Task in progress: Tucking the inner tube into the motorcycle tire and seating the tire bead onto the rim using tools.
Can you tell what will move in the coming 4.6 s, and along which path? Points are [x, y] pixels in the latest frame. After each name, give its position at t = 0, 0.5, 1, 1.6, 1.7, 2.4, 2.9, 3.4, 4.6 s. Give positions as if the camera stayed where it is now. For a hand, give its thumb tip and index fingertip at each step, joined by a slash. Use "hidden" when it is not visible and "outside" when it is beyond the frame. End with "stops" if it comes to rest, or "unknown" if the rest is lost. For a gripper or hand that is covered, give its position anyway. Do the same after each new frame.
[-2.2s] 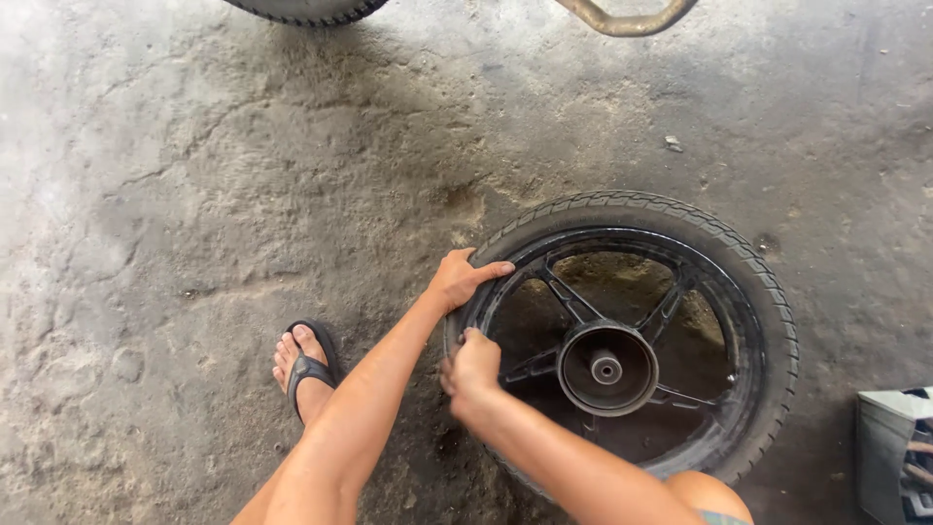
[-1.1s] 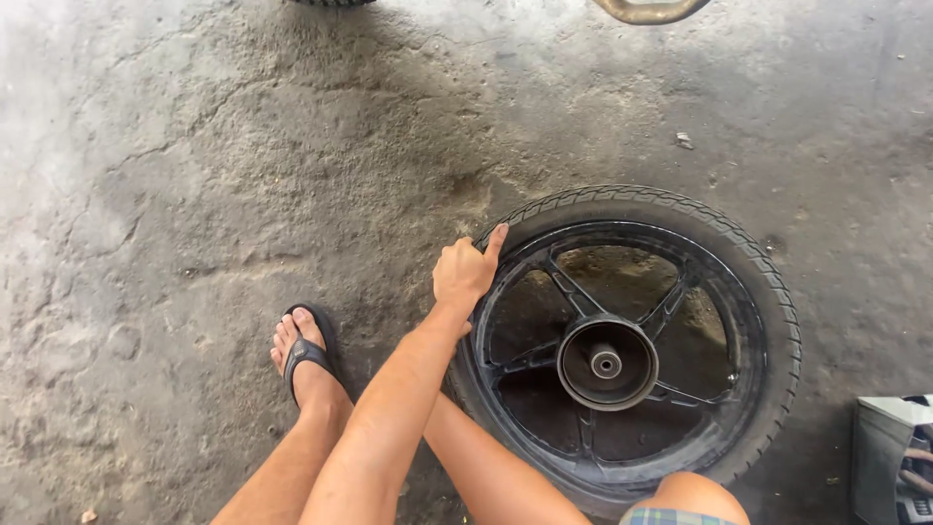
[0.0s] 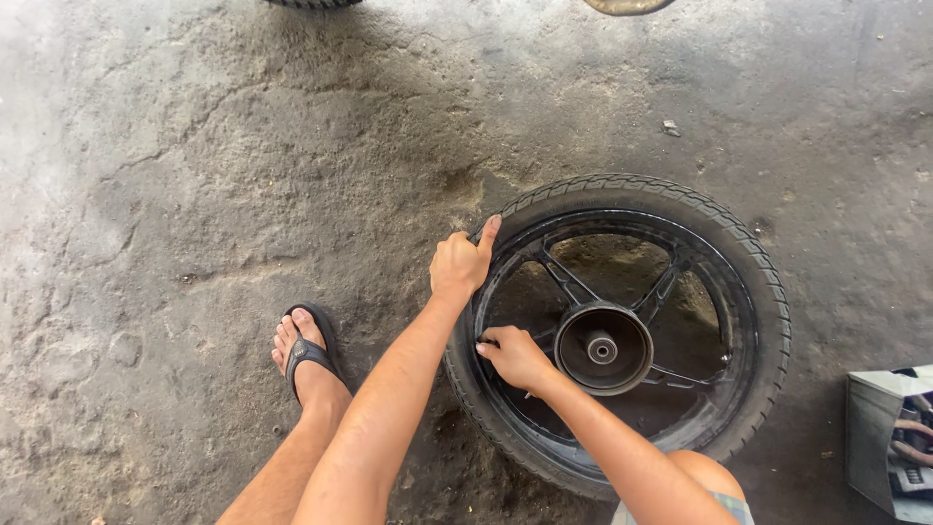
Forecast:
metal tire lever: [487, 344] [477, 365] [458, 347] [437, 372] [434, 376] [797, 362] [796, 360] [803, 358] [791, 353]
left hand: [497, 221]/[466, 245] [492, 220]/[465, 244] [493, 224]/[466, 255] [493, 220]/[476, 260] [493, 219]/[475, 256] [561, 168]/[528, 204] [563, 169]/[532, 198] [673, 165]/[622, 180] [461, 226]/[449, 266]
right hand: [476, 348]/[482, 339] [474, 349]/[469, 361] [443, 359]/[438, 372] [421, 349]/[421, 360] [428, 368]/[430, 376] [787, 362]/[789, 370] [787, 362]/[789, 369] [792, 362]/[792, 369] [786, 359]/[782, 368]

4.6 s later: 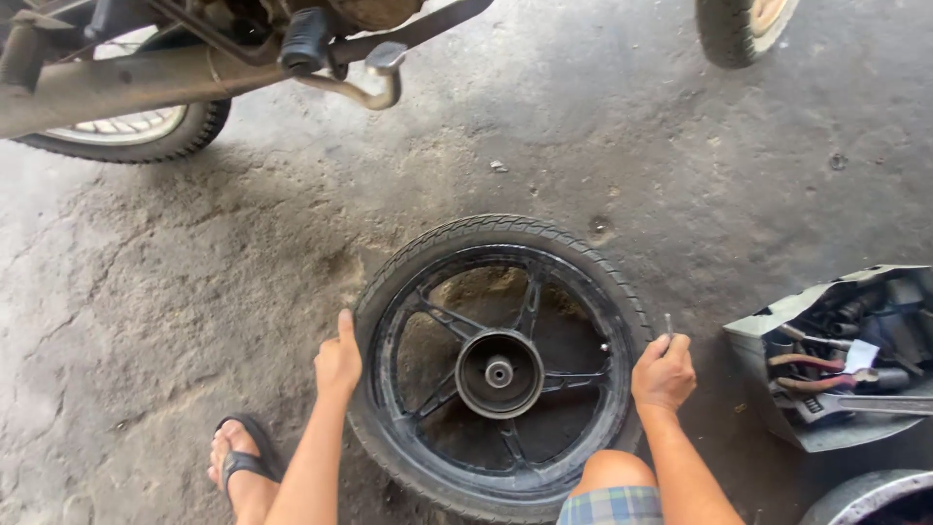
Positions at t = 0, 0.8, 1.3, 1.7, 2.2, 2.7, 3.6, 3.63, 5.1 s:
metal tire lever: [669, 331] [413, 417] [408, 423] [415, 425] [402, 436] [390, 447] [396, 457] [405, 448] [663, 342]
left hand: [344, 313]/[354, 350] [351, 314]/[366, 348] [349, 316]/[368, 345] [342, 316]/[363, 336] [341, 336]/[364, 360] [355, 339]/[367, 370] [344, 332]/[359, 359] [346, 330]/[360, 355] [413, 278]/[399, 286]
right hand: [666, 338]/[668, 347] [415, 422]/[411, 416] [406, 427]/[407, 425] [419, 427]/[424, 438] [400, 436]/[397, 449] [378, 462]/[380, 473] [407, 488]/[418, 472] [421, 468]/[430, 456] [661, 338]/[661, 346]

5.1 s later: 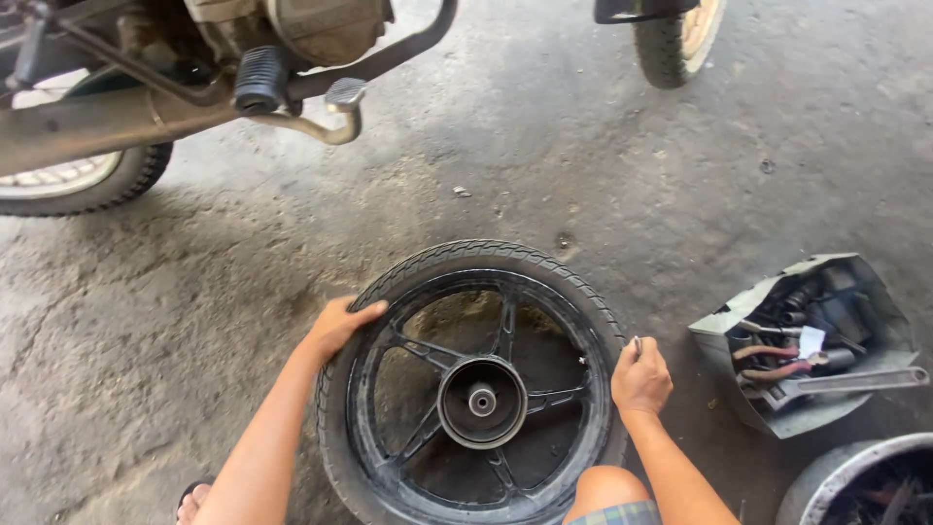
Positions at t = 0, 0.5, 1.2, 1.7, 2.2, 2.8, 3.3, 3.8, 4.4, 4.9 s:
black motorcycle wheel with tire: [477, 394] [471, 394] [478, 395] [478, 403] [493, 386] [495, 412] [491, 413] [502, 407] [487, 415] [488, 416]
metal tire lever: [637, 349] [631, 352] [630, 350] [633, 349] [659, 411] [663, 388] [619, 388] [381, 421] [378, 441] [362, 466]
left hand: [388, 311]/[375, 321] [440, 277]/[417, 274] [569, 256]/[530, 250] [342, 475]/[345, 503] [335, 368]/[327, 358] [339, 355]/[343, 356] [339, 357]/[347, 361] [356, 355]/[363, 373] [358, 349]/[348, 371] [370, 368]/[357, 394]
right hand: [634, 344]/[636, 352] [629, 345]/[630, 353] [629, 344]/[630, 352] [629, 353]/[635, 355] [649, 423]/[650, 429] [653, 389]/[660, 395] [619, 389]/[624, 383] [376, 434]/[376, 412] [379, 452]/[384, 461] [367, 465]/[355, 476]

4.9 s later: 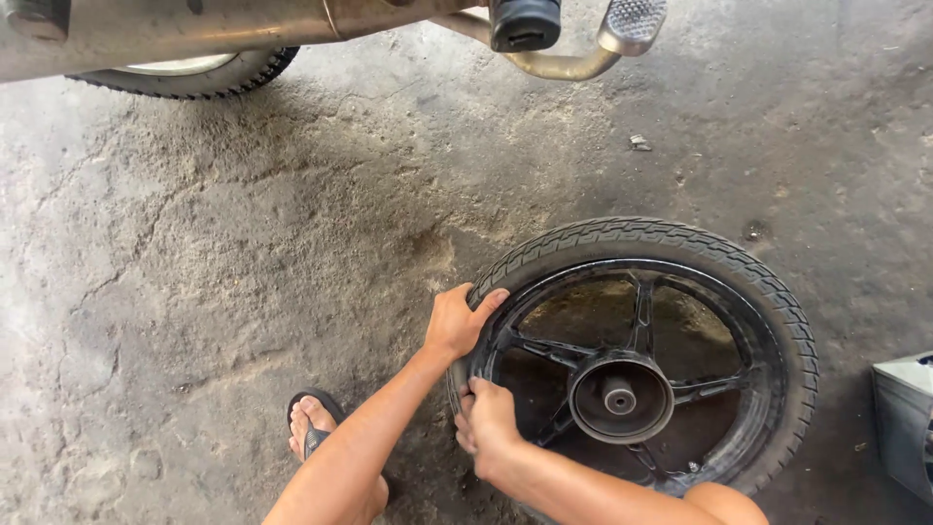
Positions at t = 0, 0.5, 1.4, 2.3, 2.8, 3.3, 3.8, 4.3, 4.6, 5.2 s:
black motorcycle wheel with tire: [630, 379] [630, 382] [636, 379] [632, 383] [634, 391] [611, 389] [618, 391] [623, 394] [627, 384] [630, 387]
metal tire lever: [472, 385] [463, 377] [448, 398] [492, 401] [498, 413] [465, 423] [454, 417] [470, 443] [510, 431] [505, 449]
left hand: [503, 294]/[478, 313] [503, 298]/[472, 294] [510, 286]/[473, 284] [507, 287]/[472, 287] [475, 295]/[458, 290] [446, 306]/[449, 343] [443, 316]/[445, 334] [447, 314]/[456, 337] [451, 309]/[461, 329] [455, 311]/[465, 331]
right hand: [476, 385]/[465, 393] [450, 377]/[441, 384] [441, 423]/[455, 419] [493, 403]/[488, 400] [506, 417]/[509, 433] [466, 420]/[456, 432] [439, 424]/[436, 436] [474, 430]/[465, 438] [518, 444]/[504, 426] [505, 451]/[503, 456]

